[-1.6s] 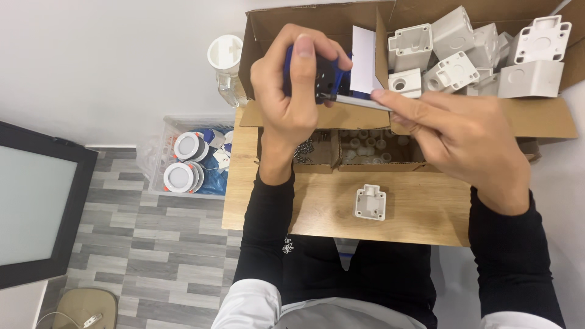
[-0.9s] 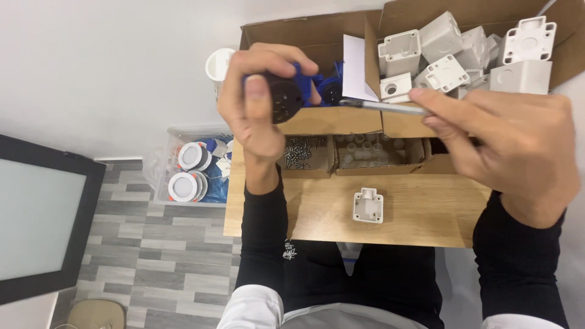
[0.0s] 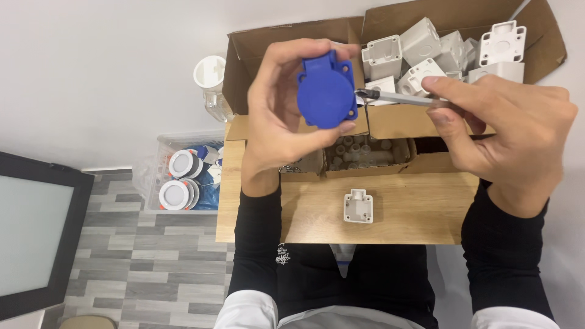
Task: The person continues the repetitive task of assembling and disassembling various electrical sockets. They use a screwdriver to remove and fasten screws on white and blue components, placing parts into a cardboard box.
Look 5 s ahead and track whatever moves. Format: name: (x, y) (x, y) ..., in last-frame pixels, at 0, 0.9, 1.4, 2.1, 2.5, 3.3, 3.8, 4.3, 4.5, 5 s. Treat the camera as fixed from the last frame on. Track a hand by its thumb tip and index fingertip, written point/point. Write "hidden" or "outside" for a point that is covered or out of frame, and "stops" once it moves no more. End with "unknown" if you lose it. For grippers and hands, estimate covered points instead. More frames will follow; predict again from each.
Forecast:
blue socket with hinged lid: (326, 91) (377, 102) (379, 103) (388, 118) (388, 124) (388, 135) (380, 131) (377, 123) (385, 125) (378, 133)
orange-handled screwdriver: (439, 102) (431, 149) (431, 147) (488, 151) (530, 99) (474, 173) (512, 130) (489, 142) (467, 156) (489, 138)
left hand: (357, 128)/(326, 51) (355, 146)/(400, 50) (362, 136)/(402, 51) (374, 118)/(420, 73) (369, 115)/(421, 88) (365, 117)/(422, 83) (344, 118)/(420, 98) (353, 107)/(418, 85) (354, 109)/(415, 81) (361, 117)/(426, 95)
right hand: (439, 98)/(433, 81) (372, 126)/(399, 89) (375, 120)/(399, 89) (425, 116)/(428, 88) (485, 97)/(453, 95) (382, 175)/(420, 123) (472, 138)/(436, 109) (424, 152)/(439, 95) (393, 169)/(433, 100) (399, 122)/(431, 103)

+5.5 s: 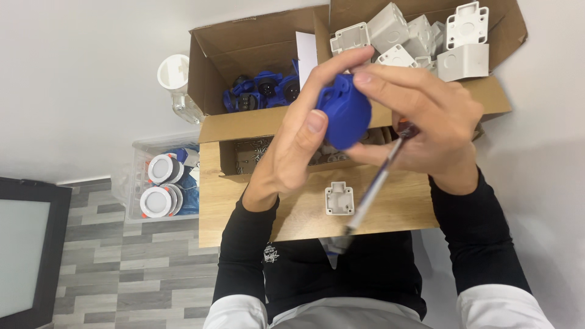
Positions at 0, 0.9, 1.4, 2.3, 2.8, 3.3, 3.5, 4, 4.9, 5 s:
blue socket with hinged lid: (344, 112) (348, 123) (346, 122) (348, 109) (346, 103) (353, 100) (352, 100) (335, 101) (269, 87) (236, 77)
orange-handled screwdriver: (395, 152) (412, 163) (405, 160) (417, 155) (411, 151) (416, 147) (419, 152) (404, 156) (387, 156) (377, 174)
left hand: (321, 118)/(364, 55) (310, 108)/(372, 70) (331, 129)/(366, 59) (360, 124)/(345, 72) (343, 127)/(344, 65) (352, 125)/(339, 72) (348, 122)/(340, 70) (326, 117)/(334, 54) (301, 99)/(256, 64) (271, 78)/(208, 73)
right hand: (334, 130)/(361, 80) (348, 164)/(382, 93) (337, 135)/(375, 101) (373, 114)/(380, 77) (381, 106)/(387, 94) (381, 118)/(390, 60) (380, 124)/(388, 78) (358, 121)/(364, 113) (339, 135)/(351, 102) (330, 169)/(336, 136)

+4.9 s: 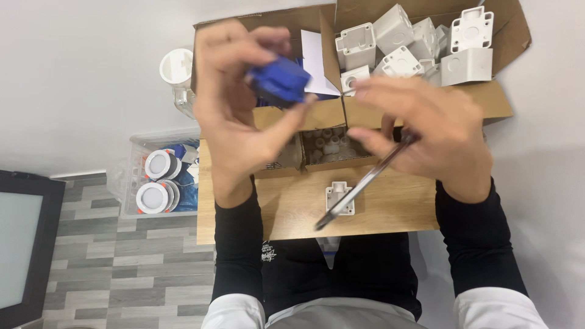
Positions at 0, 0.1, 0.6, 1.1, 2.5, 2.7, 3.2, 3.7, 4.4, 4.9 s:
blue socket with hinged lid: (279, 80) (245, 68) (198, 68) (204, 73) (260, 72) stops
orange-handled screwdriver: (393, 154) (382, 173) (346, 205) (337, 202) (399, 175) (399, 177) (405, 174) (403, 173) (387, 173) (386, 173)
white socket housing box: (340, 199) (340, 199) (330, 203) hidden (348, 140) (350, 139) (357, 131) (348, 127) (371, 130) (369, 131)
left hand: (310, 94)/(268, 55) (281, 71)/(218, 63) (180, 55)/(186, 42) (201, 40)/(221, 38) (370, 180)/(370, 101) (364, 174)/(368, 95) (350, 167)/(358, 86) (352, 175)/(343, 79) (363, 154)/(374, 96) (360, 155)/(374, 98)
right hand: (345, 131)/(359, 98) (335, 166)/(341, 133) (339, 226)/(335, 196) (341, 196)/(326, 191) (361, 165)/(361, 128) (357, 166)/(365, 125) (357, 160)/(384, 114) (364, 162)/(382, 120) (348, 170)/(376, 128) (347, 173)/(373, 130)

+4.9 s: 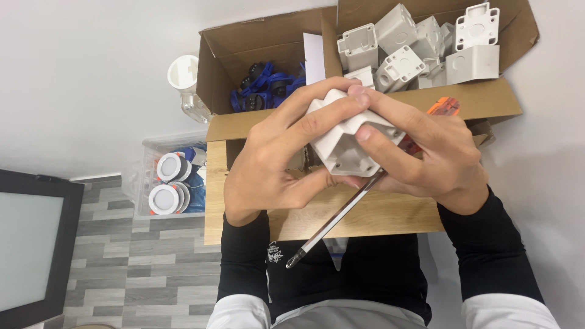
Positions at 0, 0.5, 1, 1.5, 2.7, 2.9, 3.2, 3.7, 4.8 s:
orange-handled screwdriver: (378, 175) (379, 175) (378, 173) (380, 171) (380, 167) (378, 175) (377, 180) (373, 179) (490, 142)
white socket housing box: (355, 134) (354, 133) (353, 132) (353, 131) (351, 129) (352, 129) (350, 126) (350, 122) (349, 129)
left hand: (353, 157)/(361, 101) (356, 158)/(360, 98) (359, 162)/(359, 97) (353, 157)/(358, 96) (358, 164)/(357, 92) (358, 169)/(352, 90) (348, 155)/(347, 87) (347, 148)/(348, 84) (349, 164)/(339, 90)
right hand: (341, 176)/(364, 132) (340, 176)/(367, 129) (340, 173)/(363, 130) (342, 174)/(368, 128) (335, 170)/(364, 117) (338, 174)/(347, 145) (339, 163)/(333, 95) (343, 164)/(354, 87) (452, 144)/(455, 127)

